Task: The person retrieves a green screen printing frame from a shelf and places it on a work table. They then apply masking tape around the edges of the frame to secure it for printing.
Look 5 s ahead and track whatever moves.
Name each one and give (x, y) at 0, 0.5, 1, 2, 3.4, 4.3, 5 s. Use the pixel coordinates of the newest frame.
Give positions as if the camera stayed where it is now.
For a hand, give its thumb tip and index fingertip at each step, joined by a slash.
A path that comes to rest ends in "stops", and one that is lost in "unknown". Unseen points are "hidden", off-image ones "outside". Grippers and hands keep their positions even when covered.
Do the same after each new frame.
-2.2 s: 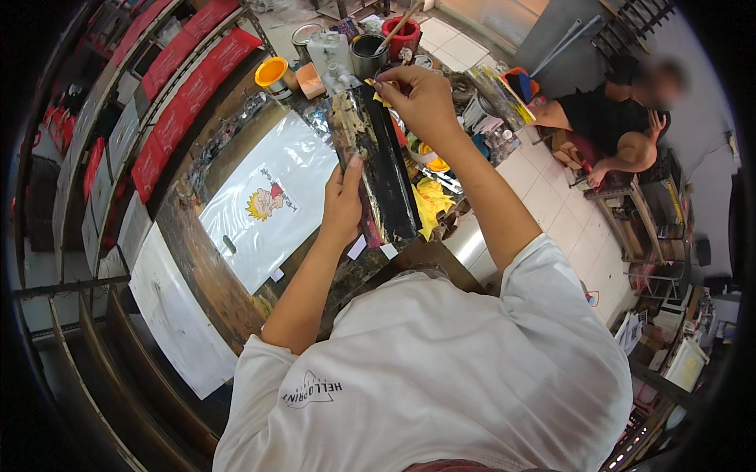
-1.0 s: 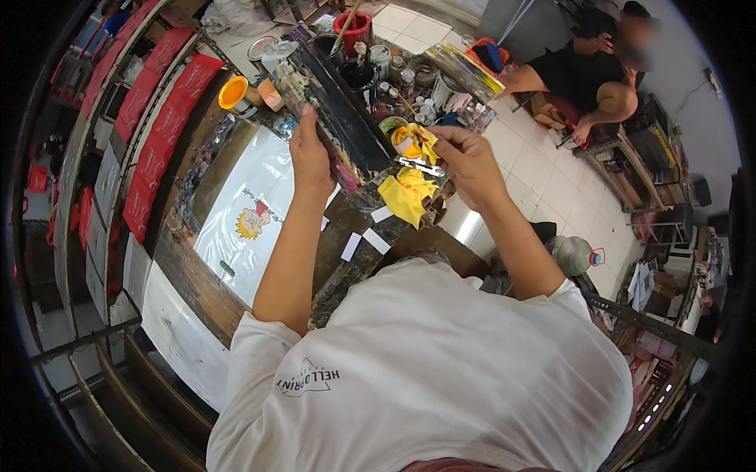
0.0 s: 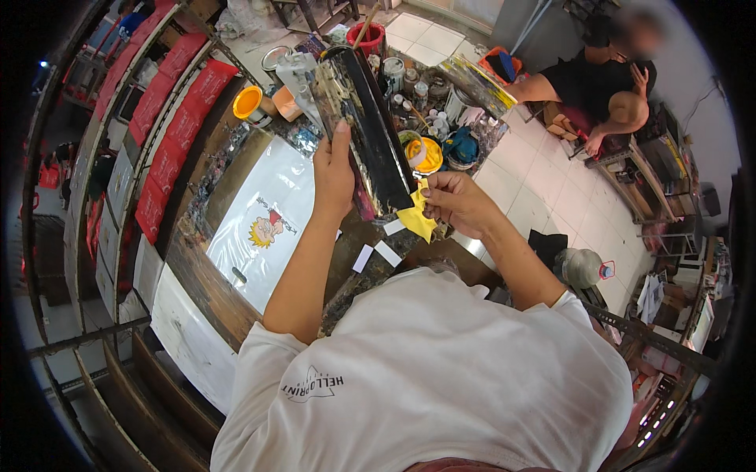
black ink-stained squeegee: (365, 132) (367, 145) (361, 177) (283, 209) (251, 232) (274, 223) (349, 176)
small yellow rag scrap: (421, 192) (397, 139) (400, 82) (468, 141) hidden hidden hidden
large yellow cloth: (415, 219) (415, 219) (415, 219) (415, 219) (416, 221) (422, 209) (437, 203)
left hand: (339, 124)/(356, 128) (348, 135)/(358, 143) (344, 172)/(346, 173) (257, 213)/(277, 207) (237, 235)/(252, 221) (257, 234)/(271, 217) (328, 183)/(349, 187)
right hand: (422, 192)/(421, 195) (400, 138)/(399, 139) (412, 83)/(407, 82) (474, 143)/(475, 143) (443, 198)/(442, 196) (430, 201)/(430, 195) (386, 234)/(385, 246)

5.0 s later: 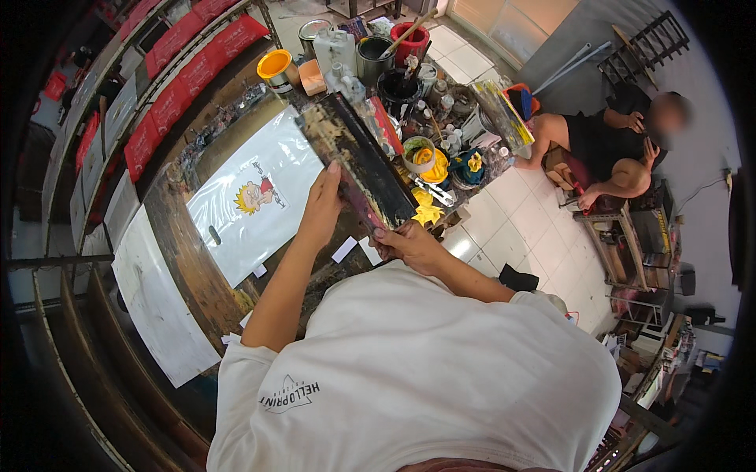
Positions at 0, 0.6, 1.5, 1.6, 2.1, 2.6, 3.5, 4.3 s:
black ink-stained squeegee: (358, 162) (376, 134) (387, 121) (388, 120) (395, 120) (390, 120) (384, 117) (384, 117)
left hand: (332, 163)/(350, 173) (283, 224)/(309, 235) (285, 252)/(308, 261) (284, 252)/(308, 260) (287, 263)/(310, 273) (283, 262)/(304, 274) (248, 320)/(285, 310) (201, 411)/(217, 394)
right hand: (376, 229)/(370, 241) (353, 186)/(348, 192) (358, 151)/(352, 154) (360, 149)/(353, 154) (361, 154)/(359, 161) (350, 172)/(355, 173) (295, 226)/(296, 227) (254, 239)/(277, 242)

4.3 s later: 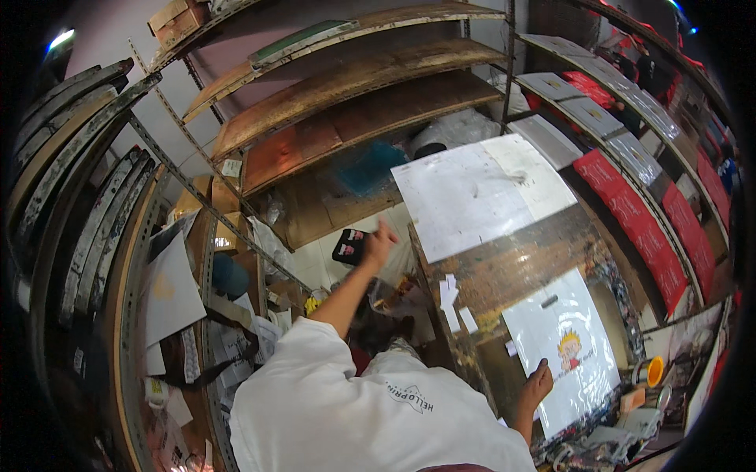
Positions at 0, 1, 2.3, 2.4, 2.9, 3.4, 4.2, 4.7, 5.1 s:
green screen printing frame: (302, 41) (291, 38) (298, 48) (300, 52) (349, 87) (490, 221) (563, 335) stops
left hand: (379, 217)/(391, 242) (251, 62)/(247, 73) (318, 68)/(323, 71) (329, 79)/(333, 80) (279, 157)/(301, 153) (377, 205)/(378, 200) (469, 249)/(477, 249) (479, 255)/(483, 258) (479, 255)/(482, 258)
right hand: (546, 359)/(534, 377) (478, 271)/(486, 284) (362, 44)/(351, 63) (360, 45)/(355, 62) (445, 131)/(442, 139) (542, 313)/(544, 310) (564, 423)/(564, 418) (565, 426)/(557, 424) (557, 429)/(546, 427)

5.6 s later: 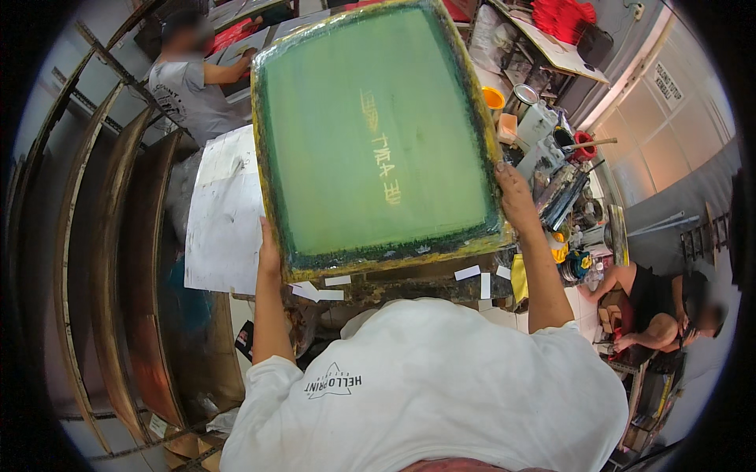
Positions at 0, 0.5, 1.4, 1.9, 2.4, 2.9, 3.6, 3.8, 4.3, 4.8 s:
green screen printing frame: (376, 142) (341, 95) (230, 149) (320, 193) (404, 210) (413, 205) (415, 205) (415, 204) (406, 204) (408, 203)
left hand: (263, 218)/(274, 219) (287, 182)/(312, 180) (247, 215)/(329, 201) (192, 286)/(213, 273) (307, 251)/(312, 251) (329, 232)/(333, 239) (348, 237)/(334, 239) (346, 239)/(330, 237) (342, 239)/(323, 230) (337, 240)/(319, 237)
right hand: (499, 164)/(488, 169) (434, 81)/(400, 56) (416, 106)/(386, 115) (411, 167)/(414, 180) (479, 191)/(486, 212) (488, 185)/(494, 204) (494, 199)/(498, 201) (484, 225)/(494, 216) (496, 308)/(501, 301) (545, 265)/(551, 258)

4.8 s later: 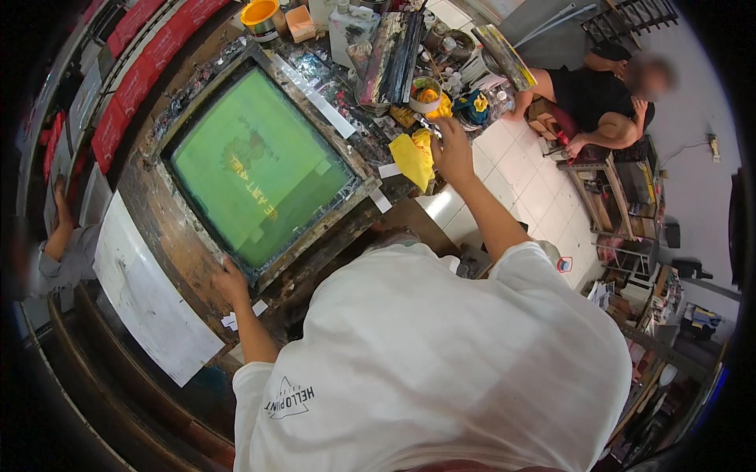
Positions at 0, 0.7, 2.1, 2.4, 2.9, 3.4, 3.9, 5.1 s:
roll of clear tape: (425, 96) (328, 204) (264, 266) (275, 271) (282, 273) (286, 262) (306, 266) (384, 162)
left hand: (227, 255)/(215, 263) (332, 242)/(293, 210) (278, 267)/(249, 265) (284, 270)/(262, 268) (298, 280)/(263, 265) (285, 270)/(275, 257) (284, 266)/(286, 265) (241, 288)/(245, 290)
right hand: (430, 137)/(433, 125) (354, 209)/(356, 207) (280, 251)/(263, 243) (288, 247)/(282, 243) (302, 258)/(294, 245) (290, 257)/(285, 237) (323, 274)/(318, 252) (377, 179)/(390, 155)

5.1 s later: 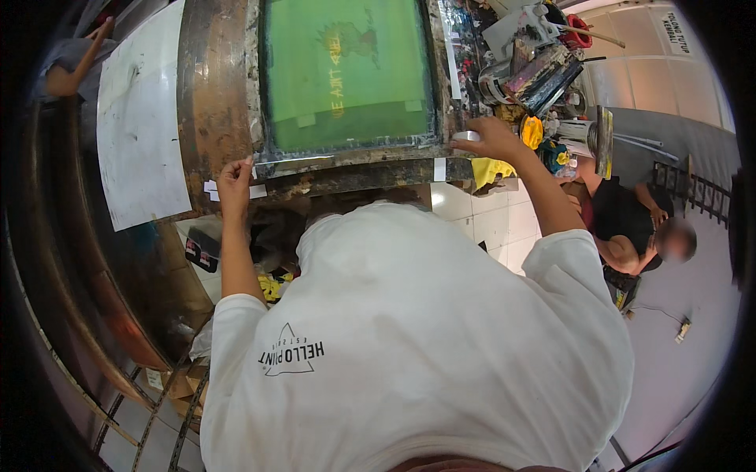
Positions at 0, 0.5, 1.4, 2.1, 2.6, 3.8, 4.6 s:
roll of clear tape: (468, 138) (467, 136) (586, 324) (597, 358) (475, 115) stops
strip of clear tape: (348, 156) (350, 150) (217, 405) (237, 359) (99, 307) (276, 116) (354, 147)
right hand: (455, 147)/(473, 136) (459, 141)/(469, 128) (503, 359)/(539, 371) (529, 327)/(567, 342) (468, 134)/(473, 127) (474, 87)/(483, 79) (438, 135)/(453, 136)

